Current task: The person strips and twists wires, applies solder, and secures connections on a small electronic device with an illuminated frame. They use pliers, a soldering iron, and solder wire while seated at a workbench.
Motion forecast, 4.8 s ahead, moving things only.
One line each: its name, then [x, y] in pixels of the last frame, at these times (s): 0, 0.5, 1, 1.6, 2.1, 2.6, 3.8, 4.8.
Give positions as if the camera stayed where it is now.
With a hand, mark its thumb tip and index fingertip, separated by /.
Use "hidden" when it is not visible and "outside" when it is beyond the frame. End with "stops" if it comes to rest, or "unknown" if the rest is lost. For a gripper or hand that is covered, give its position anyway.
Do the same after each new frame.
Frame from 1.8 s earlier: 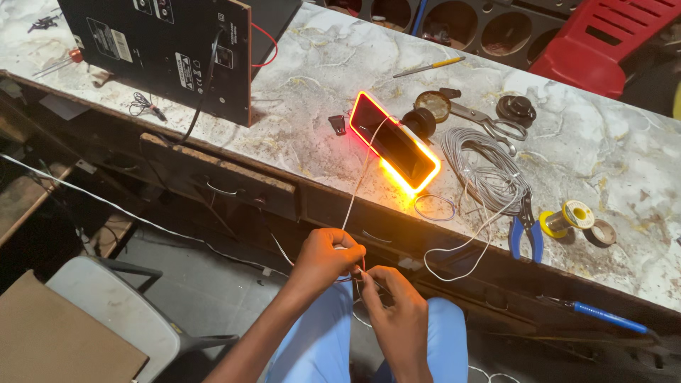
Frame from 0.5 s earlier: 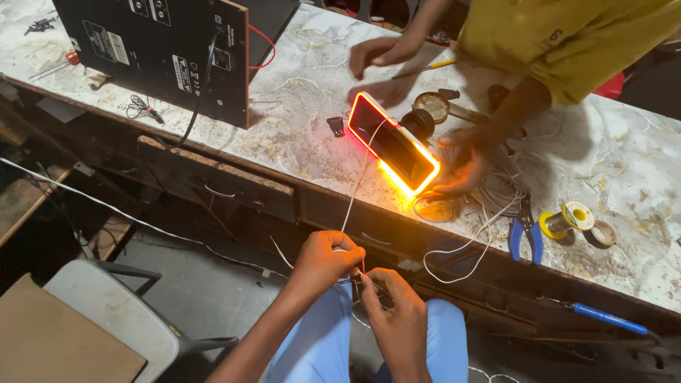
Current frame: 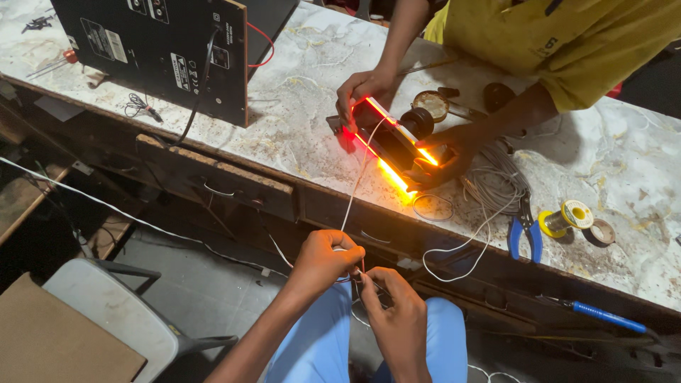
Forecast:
white lead wire of the LED horn speaker: [352, 198] [365, 200] [366, 203] [363, 208] [363, 208] [365, 207] [369, 212] [372, 228]
red and black power test leads: [362, 271] [375, 272] [376, 275] [374, 280] [374, 282] [375, 281] [383, 288] [389, 313]
left hand: [360, 250]/[357, 260] [374, 250]/[371, 260] [374, 255]/[371, 265] [372, 259]/[369, 269] [372, 261]/[368, 270] [373, 259]/[370, 270] [381, 266]/[376, 277] [386, 290]/[379, 299]
right hand: [365, 279]/[368, 274] [381, 279]/[381, 274] [381, 283]/[383, 278] [379, 288]/[381, 283] [378, 290]/[380, 285] [380, 288]/[382, 283] [388, 296]/[390, 290] [394, 326]/[396, 317]

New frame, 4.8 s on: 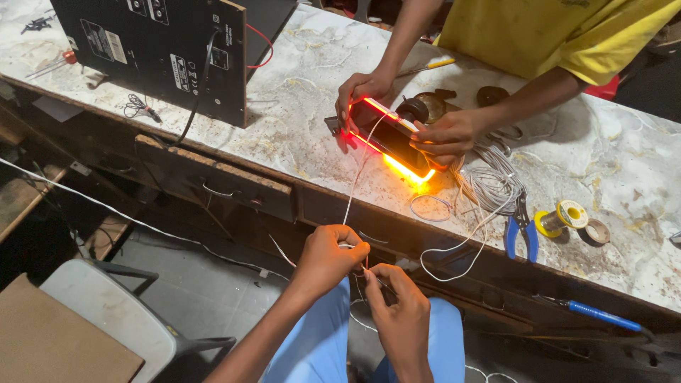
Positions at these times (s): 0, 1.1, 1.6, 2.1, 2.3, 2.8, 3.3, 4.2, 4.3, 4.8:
red and black power test leads: [366, 267] [366, 274] [365, 283] [366, 288] [365, 289] [366, 293] [368, 297] stops
left hand: [364, 248]/[358, 256] [364, 252]/[359, 262] [363, 260]/[357, 269] [362, 264]/[357, 275] [363, 264]/[358, 275] [364, 266]/[360, 276] [365, 271]/[359, 280] stops

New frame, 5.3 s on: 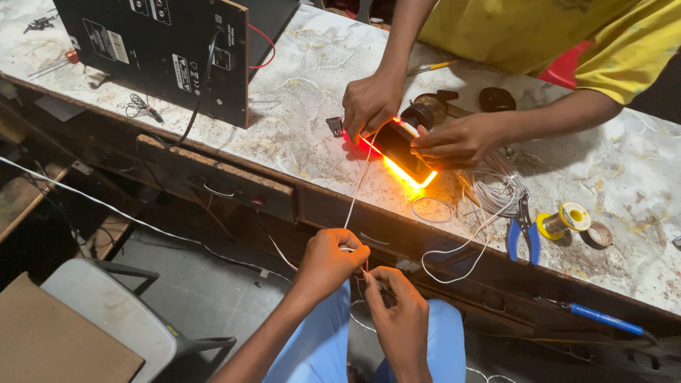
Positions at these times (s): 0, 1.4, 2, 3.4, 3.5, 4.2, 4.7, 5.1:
white lead wire of the LED horn speaker: [354, 198] [355, 198] [355, 198] [359, 170] [362, 162] [381, 129] [378, 136] [375, 133]
red and black power test leads: [366, 271] [367, 274] [367, 273] [374, 232] [375, 223] [389, 190] [371, 200] [372, 199]
left hand: [364, 250]/[359, 259] [365, 253]/[360, 262] [366, 253]/[361, 262] [376, 209]/[372, 217] [376, 194]/[372, 204] [390, 155]/[388, 158] [382, 149]/[378, 158] [384, 149]/[381, 161]
right hand: [369, 279]/[371, 276] [370, 282]/[374, 279] [370, 282]/[374, 277] [379, 236]/[382, 230] [381, 223]/[384, 216] [399, 183]/[405, 176] [392, 181]/[397, 177] [397, 184]/[400, 179]

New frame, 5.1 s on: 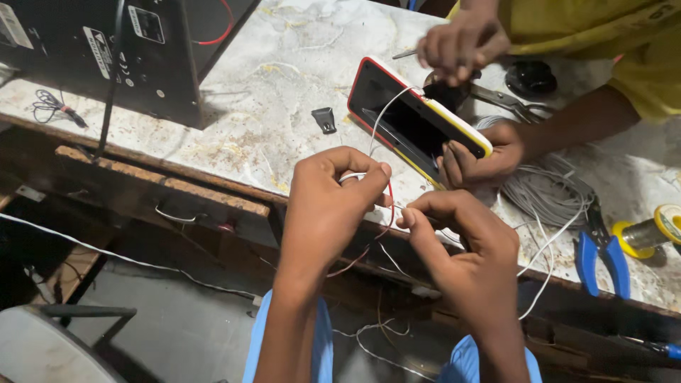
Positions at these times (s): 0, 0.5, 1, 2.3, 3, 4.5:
white lead wire of the LED horn speaker: [372, 140] [363, 143] [360, 144] [357, 138] [355, 142] [358, 136]
left hand: [388, 166]/[384, 183] [388, 170]/[388, 186] [394, 169]/[393, 184] [398, 177]/[400, 185] stops

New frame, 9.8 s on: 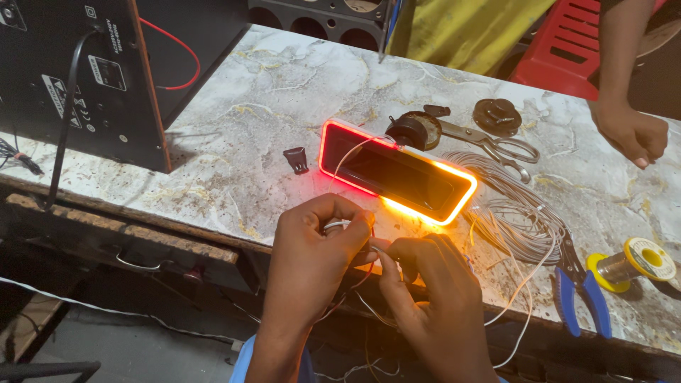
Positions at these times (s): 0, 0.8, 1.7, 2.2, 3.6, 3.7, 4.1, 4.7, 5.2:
white lead wire of the LED horn speaker: [335, 177] [324, 191] [282, 263] stops
red and black power test leads: [356, 285] [342, 299] [322, 361] [297, 382] hidden hidden hidden hidden hidden
left hand: [367, 217]/[370, 226] [370, 233]/[367, 244] [191, 343]/[208, 307] [240, 285]/[207, 249] outside outside outside outside outside
right hand: [382, 262]/[392, 250] [403, 246]/[392, 246] [377, 293]/[392, 293] [350, 317]/[366, 314] outside outside outside outside outside

